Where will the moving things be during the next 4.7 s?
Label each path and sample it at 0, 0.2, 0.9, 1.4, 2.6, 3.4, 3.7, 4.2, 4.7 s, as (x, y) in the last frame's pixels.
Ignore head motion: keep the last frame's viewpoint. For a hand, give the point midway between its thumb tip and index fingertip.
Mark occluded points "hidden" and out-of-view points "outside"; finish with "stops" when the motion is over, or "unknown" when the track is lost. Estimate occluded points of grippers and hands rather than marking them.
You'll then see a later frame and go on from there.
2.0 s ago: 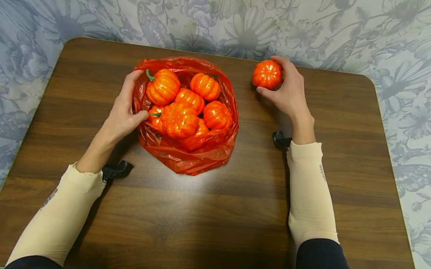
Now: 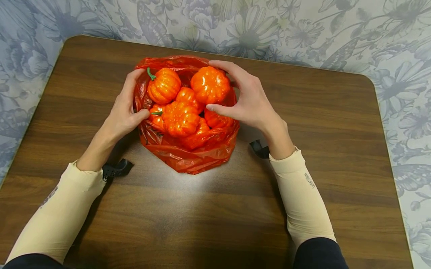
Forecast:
orange toy pumpkin: (210, 85) (206, 88) (204, 95) stops
right hand: (208, 85) (204, 87) (200, 94) (202, 90) (214, 120) (221, 141) (222, 148) (220, 154) (220, 152)

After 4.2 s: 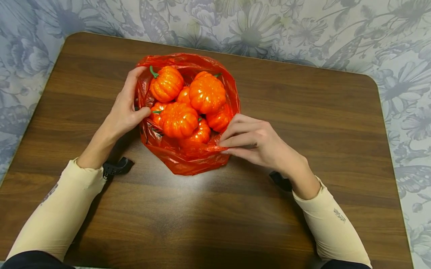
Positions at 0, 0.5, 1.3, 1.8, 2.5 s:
right hand: (221, 153) (221, 150) (218, 138) (216, 140) (266, 96)

